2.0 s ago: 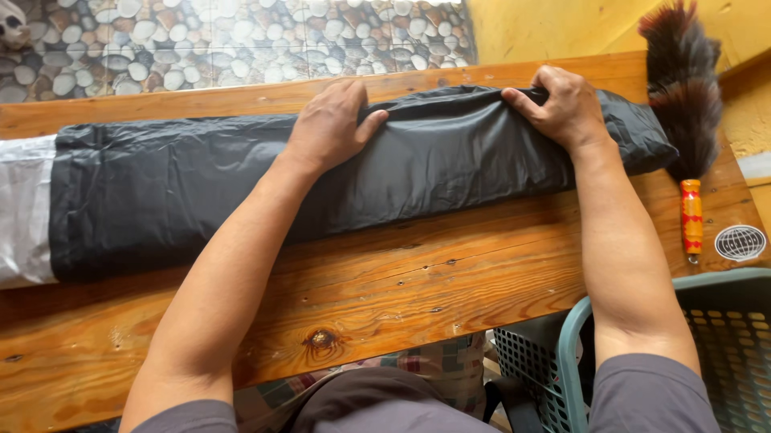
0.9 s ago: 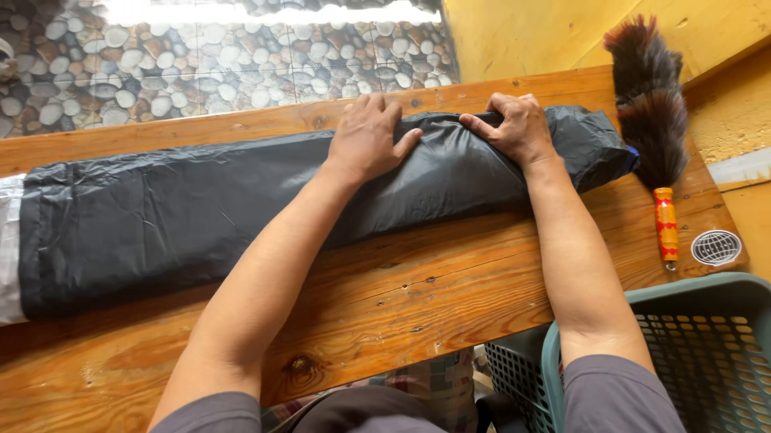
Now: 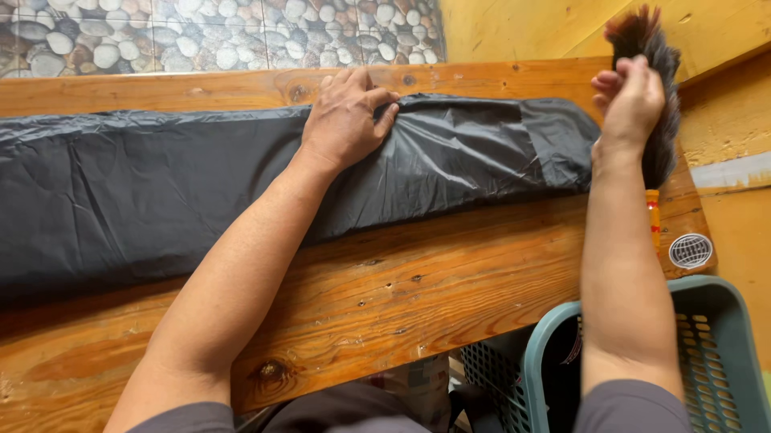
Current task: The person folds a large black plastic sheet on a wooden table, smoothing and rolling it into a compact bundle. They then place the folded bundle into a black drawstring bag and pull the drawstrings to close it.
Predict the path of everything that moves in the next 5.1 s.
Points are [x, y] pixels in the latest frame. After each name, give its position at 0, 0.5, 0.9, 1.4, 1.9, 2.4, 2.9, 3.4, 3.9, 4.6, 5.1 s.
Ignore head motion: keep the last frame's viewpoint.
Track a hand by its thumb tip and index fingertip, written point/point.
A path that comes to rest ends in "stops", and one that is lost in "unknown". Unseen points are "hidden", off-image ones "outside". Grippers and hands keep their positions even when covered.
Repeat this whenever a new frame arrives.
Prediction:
black plastic sheet with silver stripe: [259, 180] [284, 176] [269, 179] [251, 181] [257, 174] [308, 176] [301, 174] [304, 168] [318, 166] [301, 177] [300, 167]
left hand: [397, 107]/[394, 99] [398, 107]/[395, 98] [393, 98]/[394, 97] [391, 97]/[389, 97] [444, 189]/[418, 126] [120, 187]/[77, 132] [39, 184]/outside [42, 184]/outside [34, 184]/outside [46, 181]/outside [50, 185]/outside
right hand: [642, 63]/[618, 64] [502, 146]/[517, 102] [542, 138]/[546, 109] [401, 149]/[408, 106] [406, 146]/[409, 105] [406, 146]/[412, 106] [416, 148]/[417, 108] [525, 124]/[524, 97] [600, 105]/[593, 91] [358, 185]/[356, 132] [502, 139]/[526, 111]

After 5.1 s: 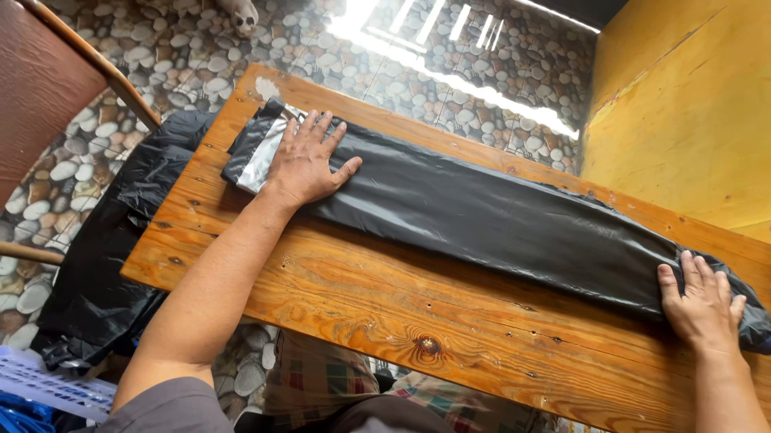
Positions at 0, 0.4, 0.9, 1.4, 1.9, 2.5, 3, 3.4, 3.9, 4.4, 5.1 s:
black plastic sheet with silver stripe: [494, 216] [484, 226] [476, 217] [476, 219] [474, 220] [477, 209] [475, 218] [482, 220] [465, 209] [464, 215] [470, 218]
left hand: [359, 162]/[342, 125] [356, 163]/[342, 126] [353, 160]/[338, 120] [336, 143]/[330, 107] [297, 119]/[281, 95] [262, 145]/[238, 147] [235, 171]/[218, 182] [292, 165]/[274, 178] [294, 153]/[267, 141] [301, 163]/[268, 120] [305, 169]/[284, 128]
right hand: [663, 265]/[686, 254] [689, 282]/[699, 266] [670, 233]/[662, 244] [337, 168]/[343, 136] [321, 162]/[326, 135] [301, 158]/[322, 136] [299, 157]/[317, 131] [308, 155]/[318, 131] [307, 158]/[317, 131] [309, 159]/[323, 131] [313, 171]/[324, 139]

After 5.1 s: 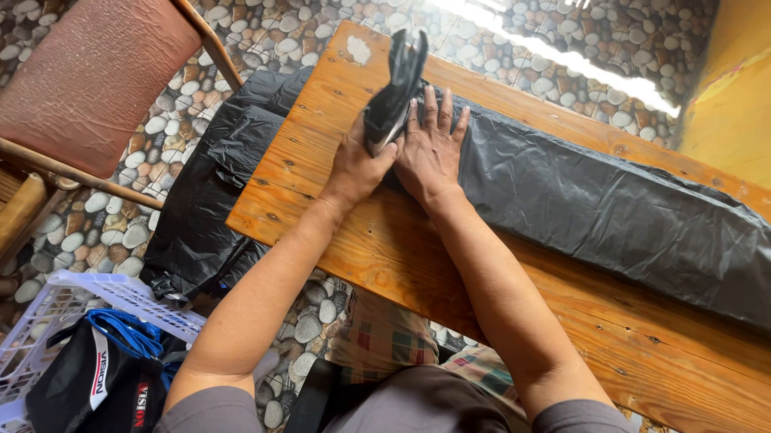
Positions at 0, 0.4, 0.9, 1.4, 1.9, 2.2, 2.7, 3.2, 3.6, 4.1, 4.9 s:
black plastic sheet with silver stripe: [572, 202] [592, 208] [607, 213] [618, 216] [648, 226] [636, 223] [632, 222] [635, 219] [635, 221] [636, 226] [673, 241]
left hand: [399, 138]/[381, 94] [397, 156]/[412, 102] [410, 168]/[443, 127] [421, 180]/[438, 150] [456, 150]/[454, 95] [481, 145]/[466, 113] [474, 155]/[464, 118] [441, 150]/[408, 120] [433, 152]/[401, 140] [461, 179]/[435, 153] [468, 195]/[465, 162]
right hand: [400, 140]/[414, 107] [412, 124]/[409, 122] [451, 110]/[464, 103] [455, 119]/[471, 83] [438, 144]/[448, 112] [467, 136]/[480, 101] [471, 170]/[472, 134] [470, 172]/[466, 143] [471, 172]/[467, 142] [473, 173]/[470, 143] [480, 173]/[481, 139]

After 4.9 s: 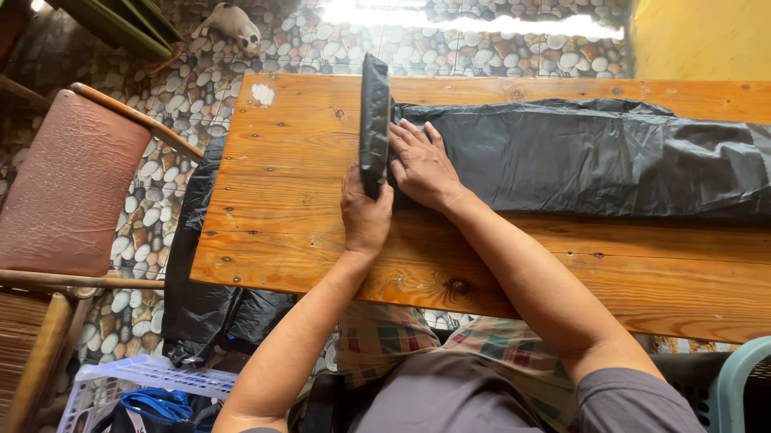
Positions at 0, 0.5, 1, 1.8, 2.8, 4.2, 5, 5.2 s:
black plastic sheet with silver stripe: [572, 160] [581, 158] [584, 159] [587, 156] [596, 150] [581, 163] [566, 163] [578, 162]
left hand: [383, 183]/[367, 156] [390, 194]/[391, 147] [393, 192]/[393, 148] [395, 206]/[402, 159] [449, 125]/[450, 105] [492, 168]/[485, 130] stops
right hand: [392, 161]/[383, 131] [439, 96]/[429, 95] [429, 129]/[446, 114] [441, 139]/[442, 107] [459, 129]/[455, 113] outside outside outside

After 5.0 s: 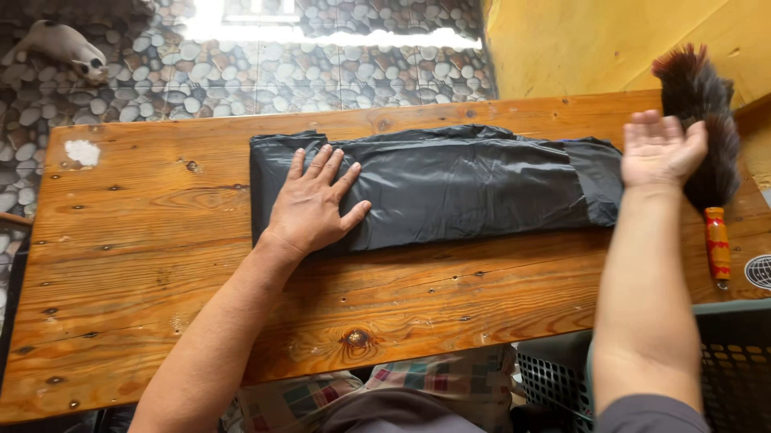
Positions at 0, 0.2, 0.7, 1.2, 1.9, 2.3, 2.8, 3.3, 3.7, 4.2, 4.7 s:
black plastic sheet with silver stripe: [440, 186] [448, 187] [450, 186] [448, 186] [448, 190] [463, 187] [473, 188] [489, 188] [490, 182] [486, 190] [484, 194]
left hand: [368, 206]/[357, 164] [370, 205]/[359, 163] [371, 205]/[359, 164] [369, 203]/[359, 166] [306, 152]/[294, 112] [281, 214]/[254, 217] [329, 221]/[291, 208] [344, 233]/[313, 194] [349, 235]/[347, 193] [344, 238]/[342, 191] [363, 225]/[353, 167]
right hand: [697, 124]/[667, 112] [611, 134]/[611, 115] [559, 170]/[567, 145] [427, 192]/[424, 161] [315, 244]/[308, 204] [327, 236]/[311, 207] [336, 231]/[322, 197] [363, 200]/[348, 182] [394, 187]/[381, 179] [390, 194]/[393, 152] [388, 200]/[377, 164]

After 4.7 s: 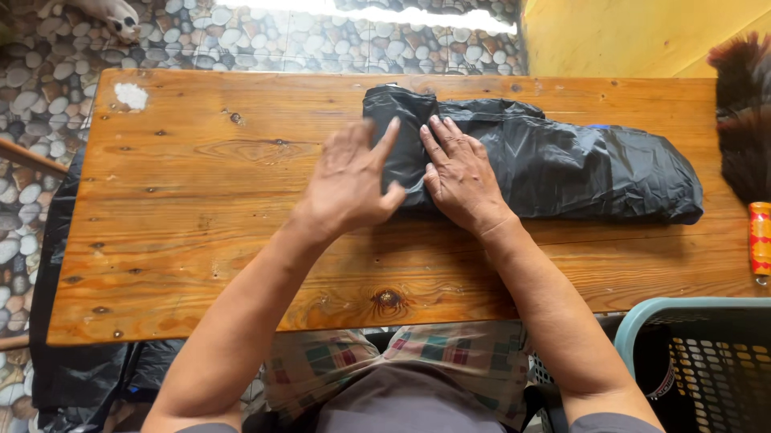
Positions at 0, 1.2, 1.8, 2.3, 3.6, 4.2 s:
black plastic sheet with silver stripe: [530, 165] [518, 168] [509, 160] [508, 160] [472, 154] [459, 150]
left hand: [402, 189]/[397, 129] [486, 148]/[481, 117] [484, 147]/[477, 121] [488, 146]/[478, 118] [497, 160]/[479, 120] [461, 161]/[448, 106]
right hand: [428, 166]/[420, 129] [500, 130]/[497, 108] [550, 156]/[558, 127] [623, 216]/[616, 224] [539, 186]/[579, 145] [496, 187]/[498, 130]

